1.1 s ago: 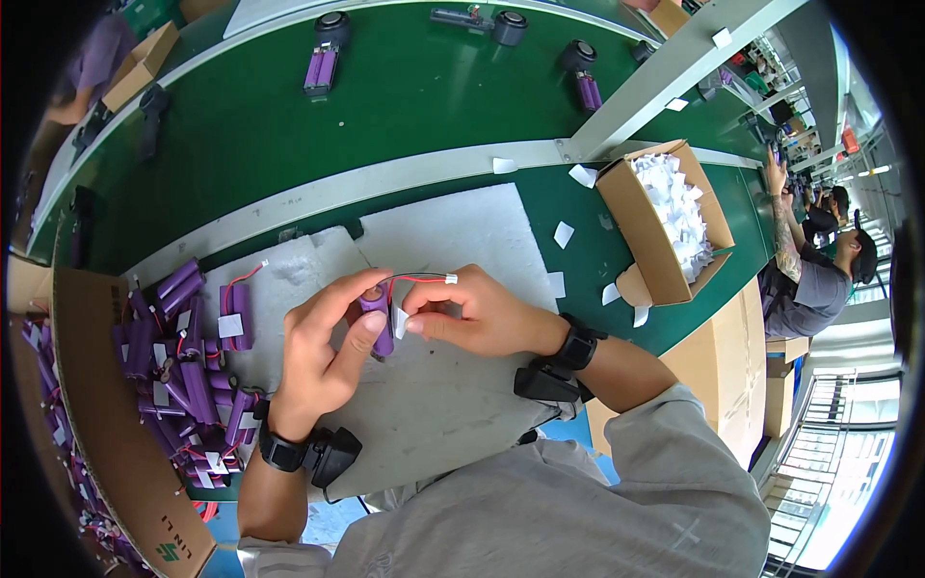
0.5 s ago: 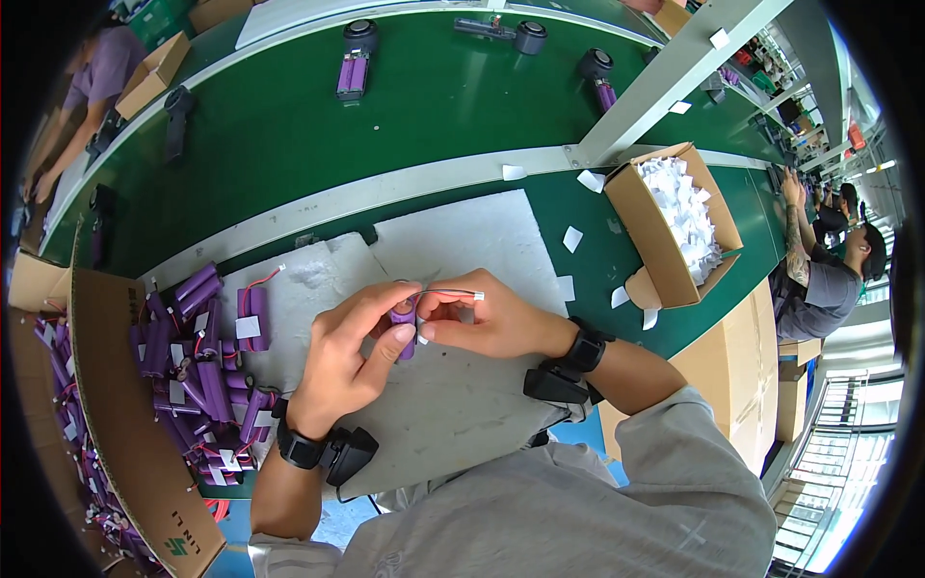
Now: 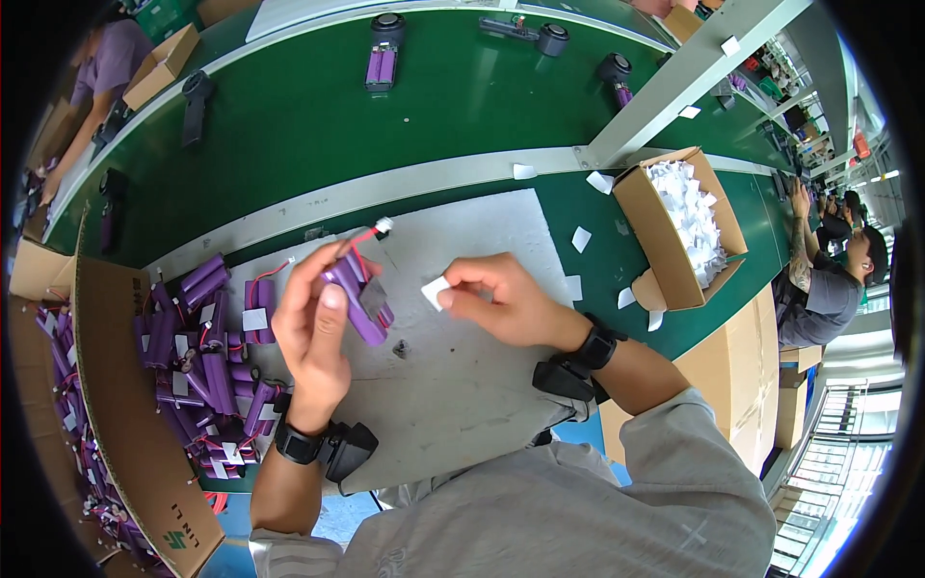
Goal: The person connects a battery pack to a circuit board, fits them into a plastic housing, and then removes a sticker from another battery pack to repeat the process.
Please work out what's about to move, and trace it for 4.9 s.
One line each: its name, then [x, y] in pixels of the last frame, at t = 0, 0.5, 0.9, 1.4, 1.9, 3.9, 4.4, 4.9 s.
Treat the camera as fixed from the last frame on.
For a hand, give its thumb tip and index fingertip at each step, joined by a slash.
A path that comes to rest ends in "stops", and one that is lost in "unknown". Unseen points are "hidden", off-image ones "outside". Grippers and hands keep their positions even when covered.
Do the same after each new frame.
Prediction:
purple battery pack with wire lead: [358, 299] [305, 285] [285, 270] [293, 280] [283, 328] [450, 351] stops
black plastic fan housing: [528, 33] [528, 33] [516, 24] [528, 27] [369, 208] [404, 311] stops
small circuit board: hidden hidden hidden hidden [346, 217] [405, 332] [410, 336] [405, 339]
left hand: [343, 286]/[348, 241] [279, 267]/[294, 229] [283, 254]/[287, 226] [293, 269]/[297, 238] [260, 311]/[265, 276] [407, 352]/[397, 324] [412, 348]/[402, 329] [395, 350]/[407, 334]
right hand: [448, 293]/[457, 297] [519, 101]/[503, 99] [480, 24]/[481, 11] [489, 40]/[491, 32] [423, 254]/[403, 250] [424, 342]/[431, 335] stops

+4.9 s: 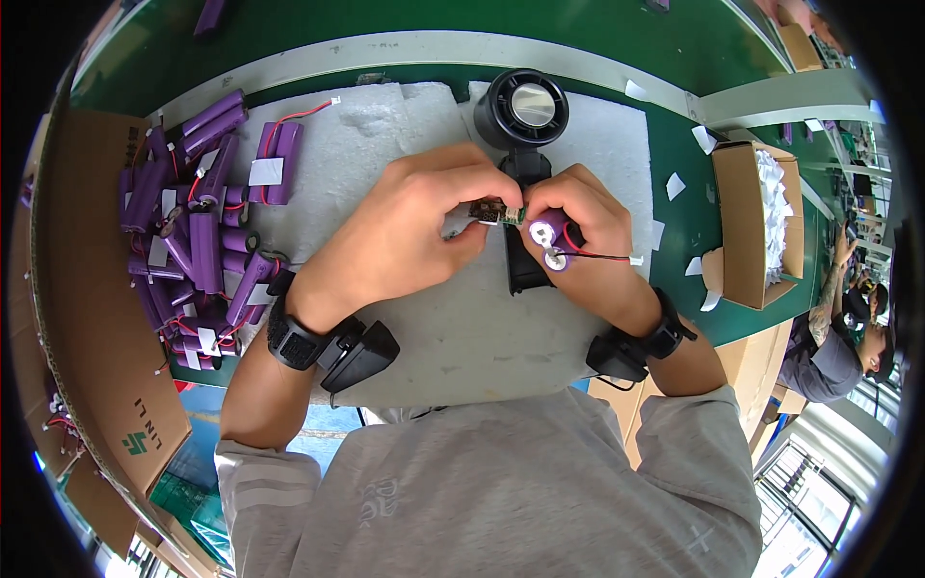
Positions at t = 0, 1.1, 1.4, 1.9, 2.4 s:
purple battery pack with wire lead: [551, 237] [549, 235] [627, 213] [602, 222] [582, 253]
small circuit board: [496, 212] [501, 199] [496, 185] [482, 189] [491, 192]
left hand: [476, 225]/[510, 203] [491, 208]/[525, 198] [496, 210]/[518, 190] [488, 218]/[498, 199] [512, 223]/[526, 194]
right hand: [525, 223]/[533, 212] [529, 218]/[533, 203] [585, 197]/[590, 173] [561, 209]/[572, 201] [535, 247]/[531, 228]

